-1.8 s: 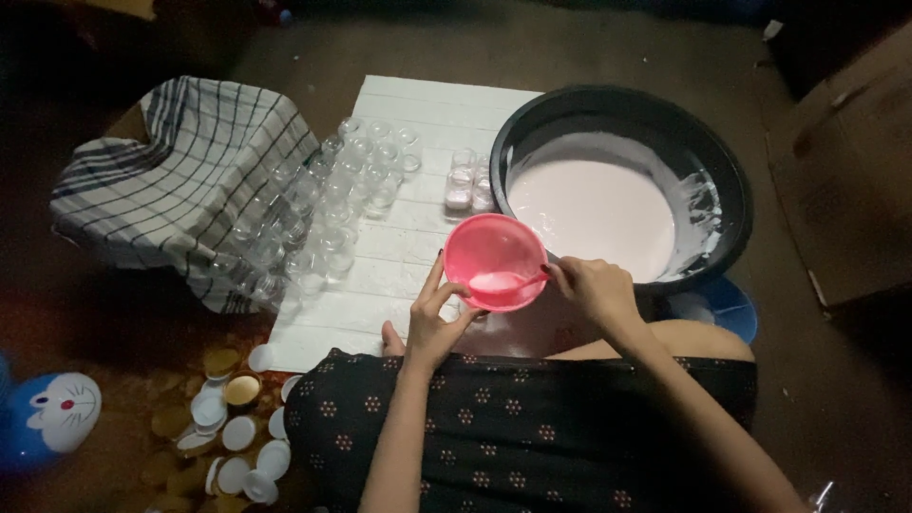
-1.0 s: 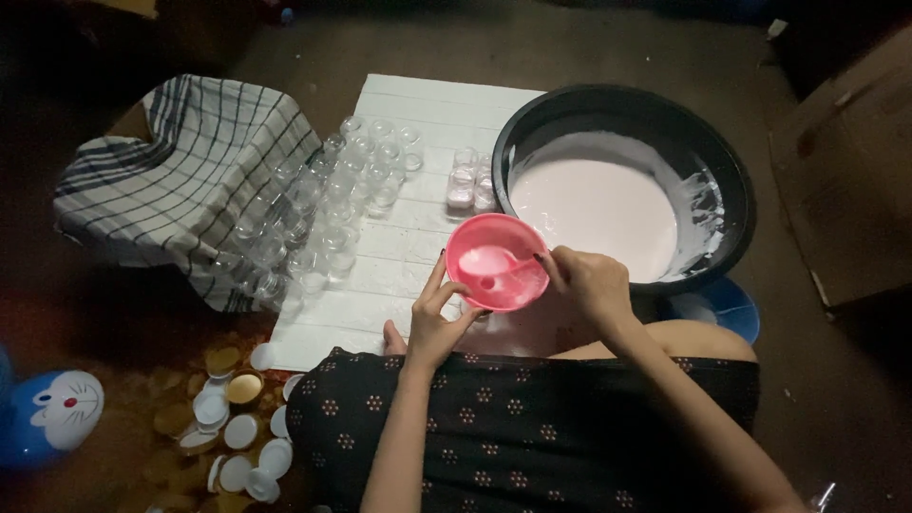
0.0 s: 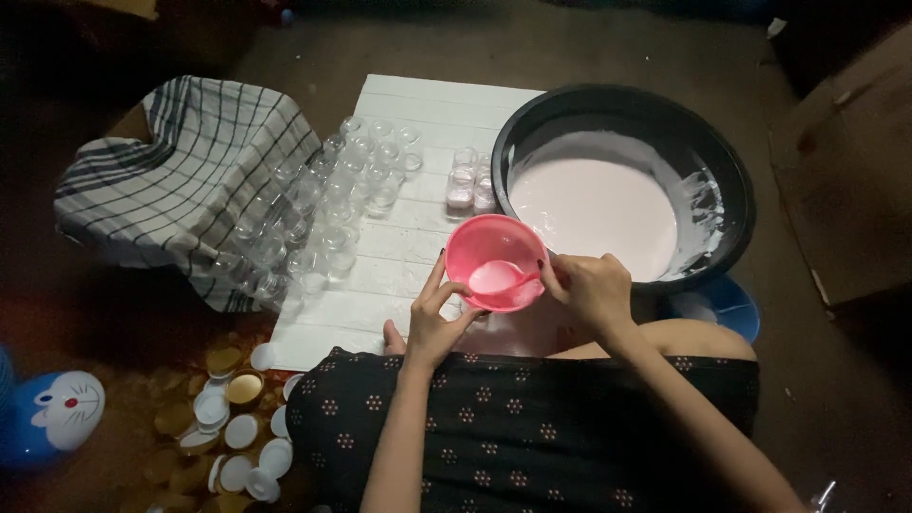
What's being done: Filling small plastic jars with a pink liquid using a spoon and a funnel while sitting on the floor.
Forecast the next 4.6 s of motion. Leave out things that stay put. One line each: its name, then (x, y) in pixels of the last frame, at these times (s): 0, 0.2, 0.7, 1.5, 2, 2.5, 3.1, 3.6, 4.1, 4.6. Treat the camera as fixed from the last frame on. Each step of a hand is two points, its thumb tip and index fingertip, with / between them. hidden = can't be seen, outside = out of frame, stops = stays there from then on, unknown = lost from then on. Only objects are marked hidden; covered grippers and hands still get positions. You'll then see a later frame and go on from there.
pink plastic spoon: (520, 281) (510, 265) (529, 243) (529, 248) (536, 243) (535, 241) (537, 268) (525, 273) (538, 257) (532, 245)
right hand: (551, 261)/(555, 279) (547, 259)/(553, 276) (553, 269)/(560, 260) (565, 285)/(567, 270) (566, 283)/(568, 268) (566, 290)/(568, 274) (544, 295)/(558, 285) (555, 310)/(559, 290) (578, 296)/(578, 284) (556, 290)/(566, 273)

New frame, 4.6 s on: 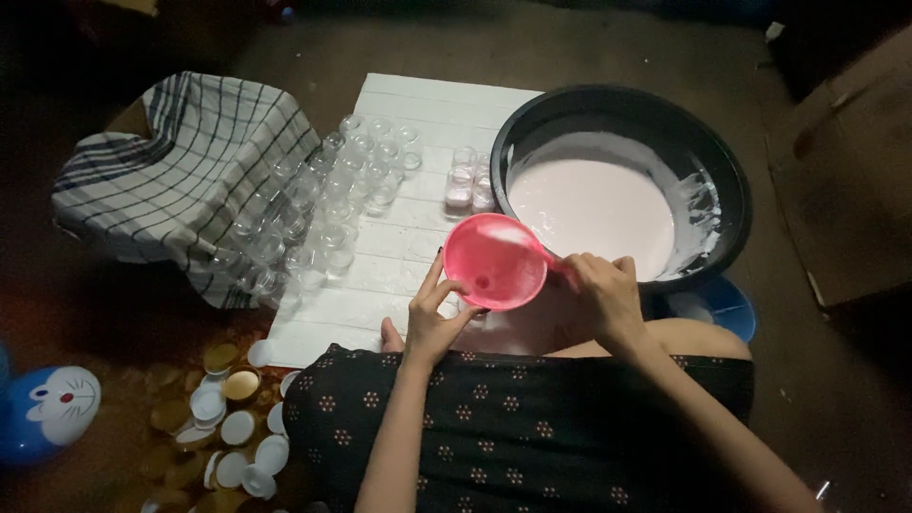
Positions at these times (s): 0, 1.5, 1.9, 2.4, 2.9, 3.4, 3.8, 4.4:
pink plastic spoon: (532, 245) (530, 267) (527, 279) (534, 247) (544, 249) (542, 262) (544, 268) (529, 257)
right hand: (556, 290)/(566, 273) (557, 300)/(557, 286) (562, 312)/(553, 285) (565, 303)/(564, 272) (585, 291)/(570, 265) (574, 300)/(561, 278) (593, 262)/(590, 269) (570, 248)/(566, 253)

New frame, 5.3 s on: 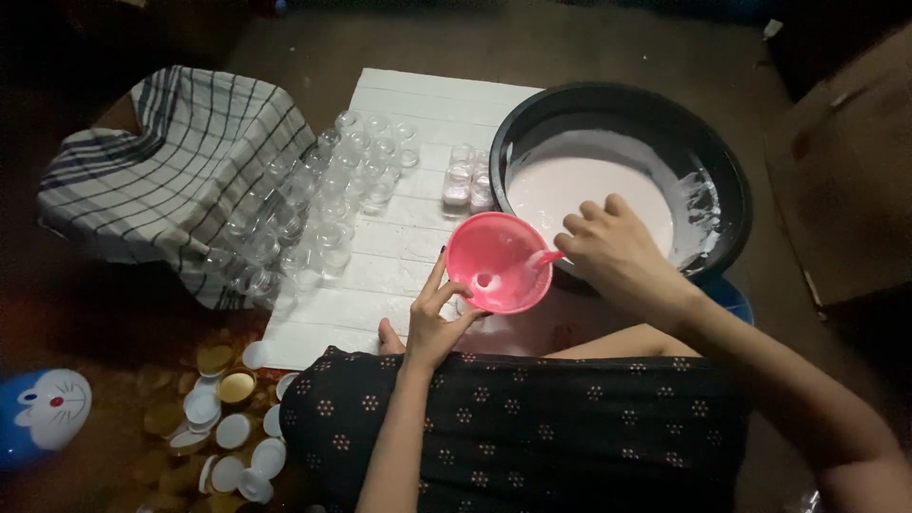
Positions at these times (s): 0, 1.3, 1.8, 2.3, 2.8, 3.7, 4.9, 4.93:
pink plastic spoon: (542, 259) (515, 265) (521, 285) (520, 282) (524, 279) (521, 277) (524, 259) (524, 255)
right hand: (579, 254)/(574, 249) (559, 257)/(557, 245) (556, 299)/(566, 298) (552, 300)/(564, 301) (552, 302)/(565, 299) (549, 295)/(560, 297) (558, 287)/(569, 285) (556, 284)/(567, 284)

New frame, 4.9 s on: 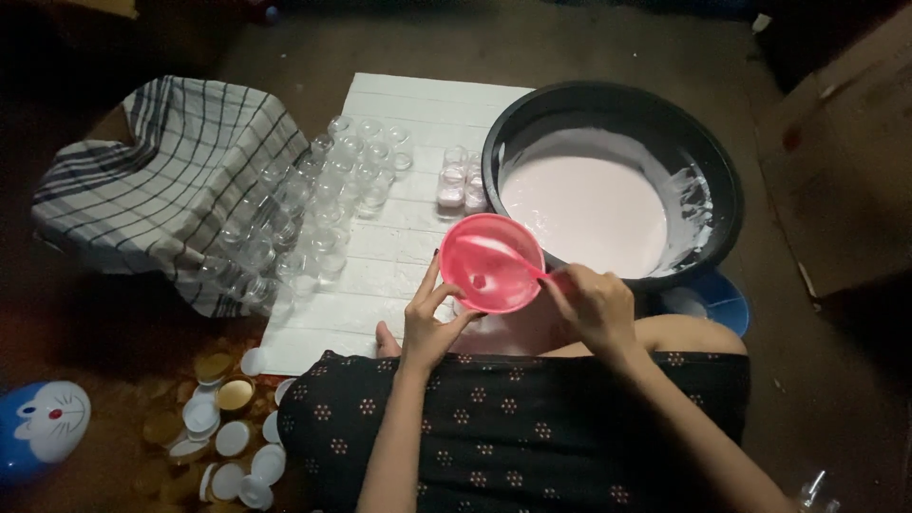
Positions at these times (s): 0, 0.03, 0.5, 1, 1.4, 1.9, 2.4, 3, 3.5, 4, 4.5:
pink plastic spoon: (516, 256) (516, 252) (520, 242) (521, 255) (520, 256) (516, 281) (517, 265) (509, 262) (513, 274) (516, 281) (523, 260)
right hand: (550, 284)/(561, 281) (549, 280)/(559, 280) (552, 267)/(563, 268) (555, 283)/(564, 279) (548, 279)/(562, 282) (544, 301)/(552, 293) (549, 292)/(556, 287) (544, 277)/(541, 275) (564, 297)/(550, 282) (561, 299)/(549, 289) (554, 290)/(548, 278)

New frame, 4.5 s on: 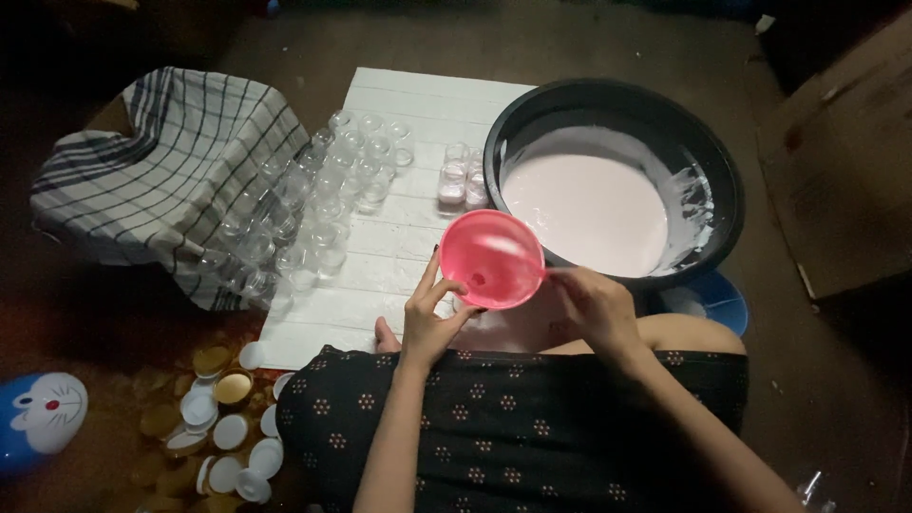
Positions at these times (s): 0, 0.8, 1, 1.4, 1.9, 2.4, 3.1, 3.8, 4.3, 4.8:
pink plastic spoon: (524, 258) (521, 256) (521, 256) (520, 249) (514, 266) (514, 275) (520, 235) (534, 242) (541, 267) (511, 262)
right hand: (555, 288)/(550, 276) (555, 302)/(548, 280) (557, 295)/(551, 280) (558, 281)/(551, 269) (557, 303)/(543, 280) (555, 305)/(543, 287) (557, 255)/(558, 249) (574, 280)/(562, 261) (584, 284)/(586, 265) (549, 268)/(551, 258)

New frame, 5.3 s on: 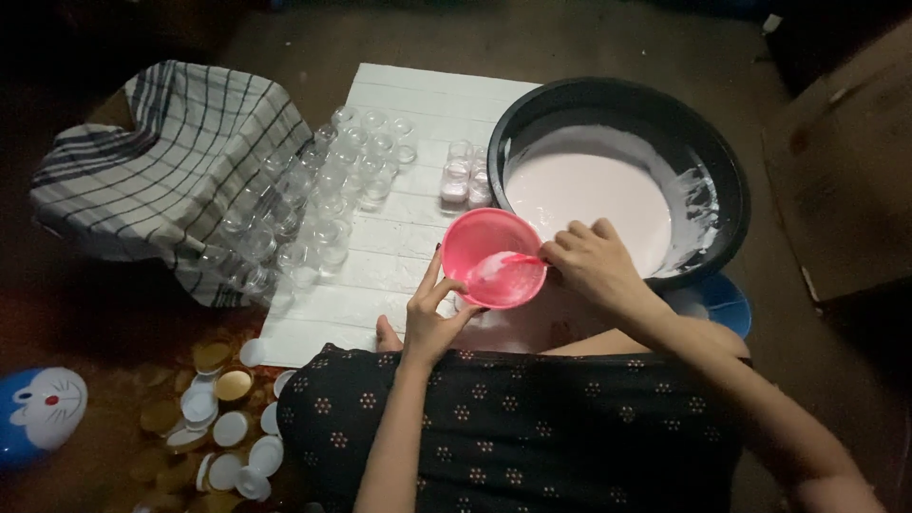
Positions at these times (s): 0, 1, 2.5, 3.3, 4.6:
pink plastic spoon: (513, 259) (515, 274) (522, 277) (603, 202) (620, 230)
right hand: (551, 267)/(555, 259) (544, 293)/(555, 289) (548, 268)/(562, 277) (655, 234)/(642, 226) (632, 233)/(644, 236)

